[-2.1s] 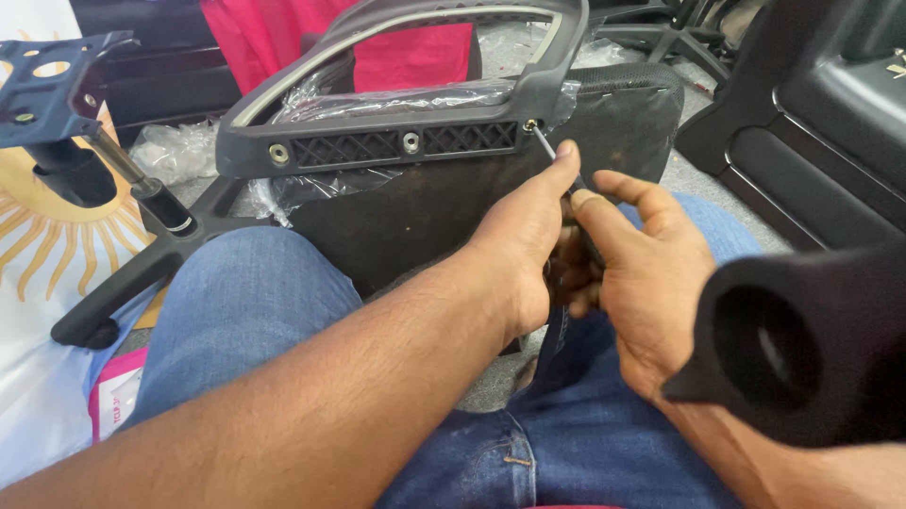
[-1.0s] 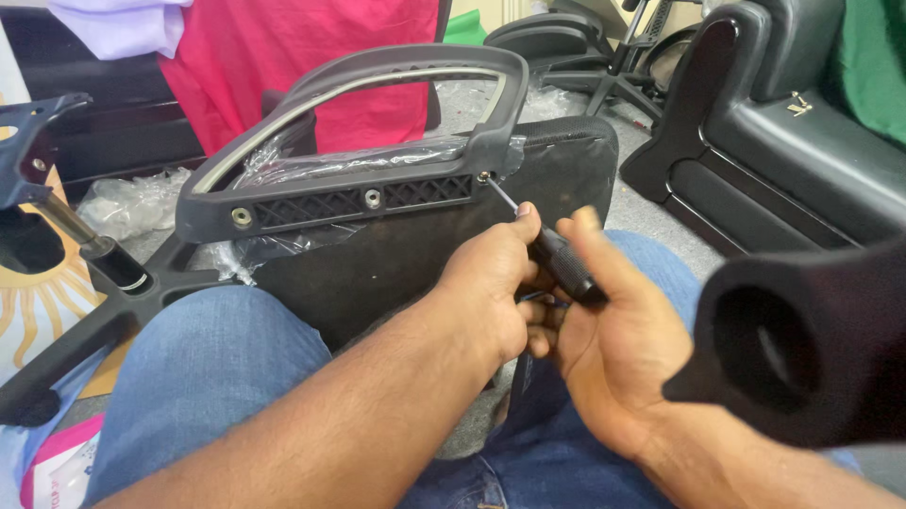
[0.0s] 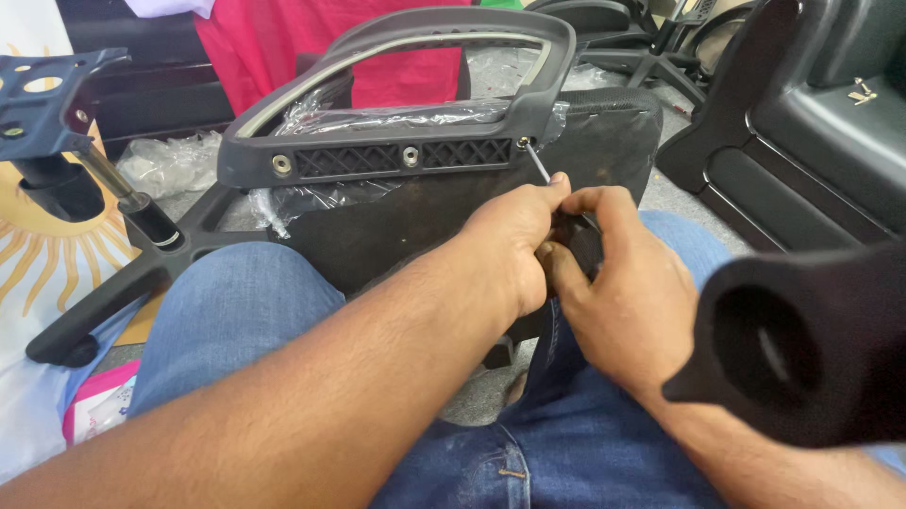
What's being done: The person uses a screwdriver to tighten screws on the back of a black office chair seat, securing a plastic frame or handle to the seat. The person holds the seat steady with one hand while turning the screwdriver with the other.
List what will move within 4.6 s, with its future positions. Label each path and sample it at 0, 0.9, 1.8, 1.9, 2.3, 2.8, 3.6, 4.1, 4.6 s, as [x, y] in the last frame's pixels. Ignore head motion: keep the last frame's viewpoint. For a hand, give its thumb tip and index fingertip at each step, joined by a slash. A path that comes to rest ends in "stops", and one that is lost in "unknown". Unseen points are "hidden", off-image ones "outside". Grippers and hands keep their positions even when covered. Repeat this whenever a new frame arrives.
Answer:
black-handled screwdriver: [566, 215] [583, 203] [572, 220] [572, 212] [583, 207] [582, 213] [584, 200] [586, 199] [576, 206]
left hand: [566, 164]/[580, 191] [566, 165]/[584, 205] [551, 174]/[578, 207] [556, 171]/[580, 209] [581, 168]/[587, 205] [590, 188]/[586, 228] [585, 179]/[594, 210] [579, 168]/[586, 220] [566, 177]/[579, 229]
right hand: [547, 246]/[577, 208] [581, 213]/[595, 203] [540, 238]/[546, 215] [622, 212]/[578, 230] [560, 232]/[607, 186] [577, 237]/[602, 195] [572, 219]/[607, 185] [583, 227]/[611, 180] [577, 220]/[595, 199]

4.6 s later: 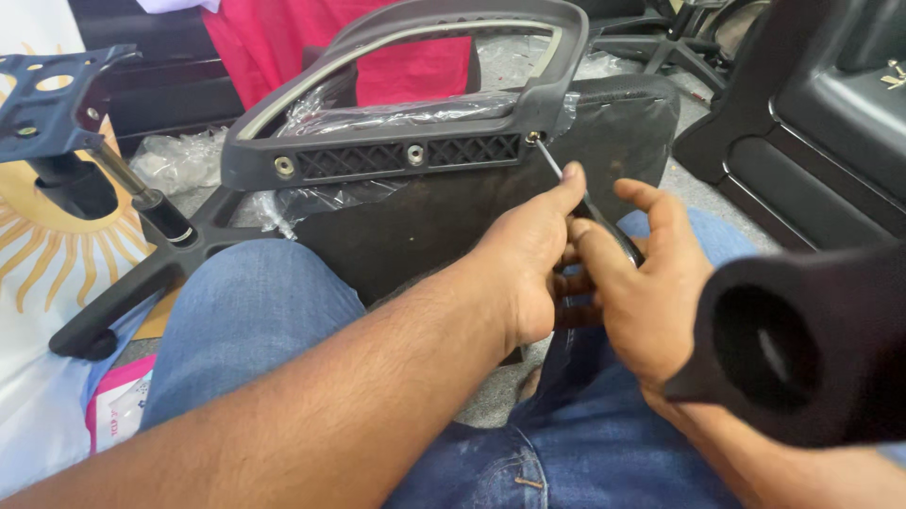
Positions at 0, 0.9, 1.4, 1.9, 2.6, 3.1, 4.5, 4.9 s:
black-handled screwdriver: [585, 206] [591, 212] [596, 211] [602, 209] [605, 215] [606, 219] [592, 217] [595, 213]
left hand: [575, 176]/[588, 229] [601, 166]/[596, 215] [591, 171]/[608, 218] [593, 184]/[608, 228] [608, 175]/[608, 226] [602, 183]/[600, 232] [592, 181]/[603, 214] [601, 175]/[610, 225]
right hand: [586, 221]/[605, 199] [640, 188]/[595, 220] [590, 225]/[612, 194] [618, 202]/[601, 213] [633, 209]/[599, 216] [658, 192]/[604, 232] [577, 233]/[612, 190] [629, 200]/[596, 235]

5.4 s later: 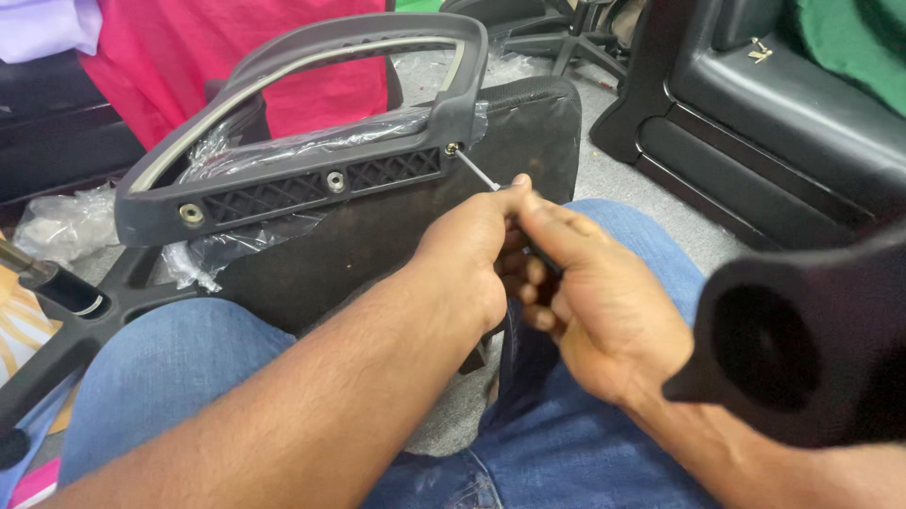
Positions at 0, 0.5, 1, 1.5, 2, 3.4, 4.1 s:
black-handled screwdriver: [520, 212] [529, 205] [522, 209] [522, 212] [511, 222] [541, 207] [552, 210]
left hand: [529, 177]/[534, 218] [529, 168]/[535, 204] [516, 167]/[532, 216] [511, 187]/[518, 224] [513, 190]/[522, 223] [461, 168]/[423, 111] [457, 176]/[413, 118]
right hand: [544, 199]/[519, 227] [520, 231]/[526, 198] [520, 230]/[531, 195] [515, 227]/[545, 191] [528, 210]/[523, 213] [550, 188]/[519, 214] [541, 179]/[529, 224]

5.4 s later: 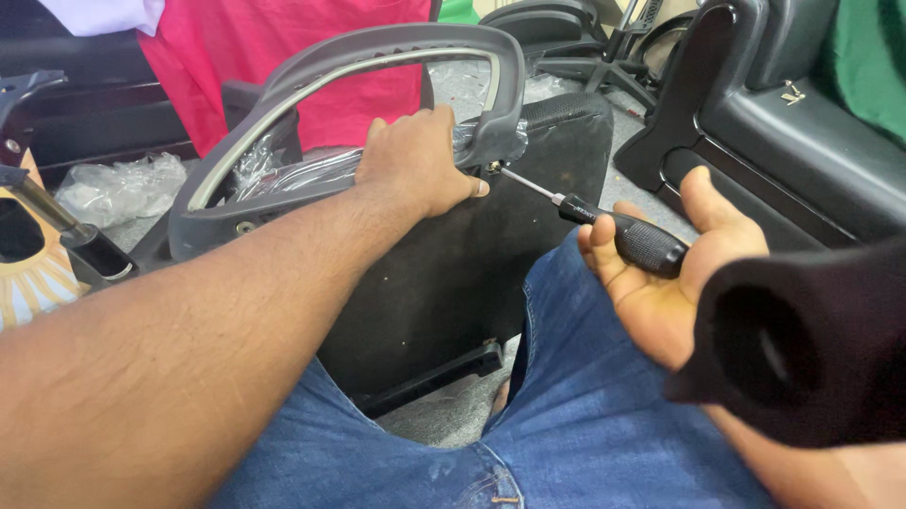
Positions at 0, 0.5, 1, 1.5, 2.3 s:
black-handled screwdriver: [592, 216] [582, 209] [576, 217] [567, 228] [579, 230]
right hand: [690, 172]/[617, 206] [593, 216]/[597, 209] [573, 224]/[585, 207] [579, 216]/[573, 241] [574, 203]/[573, 253]

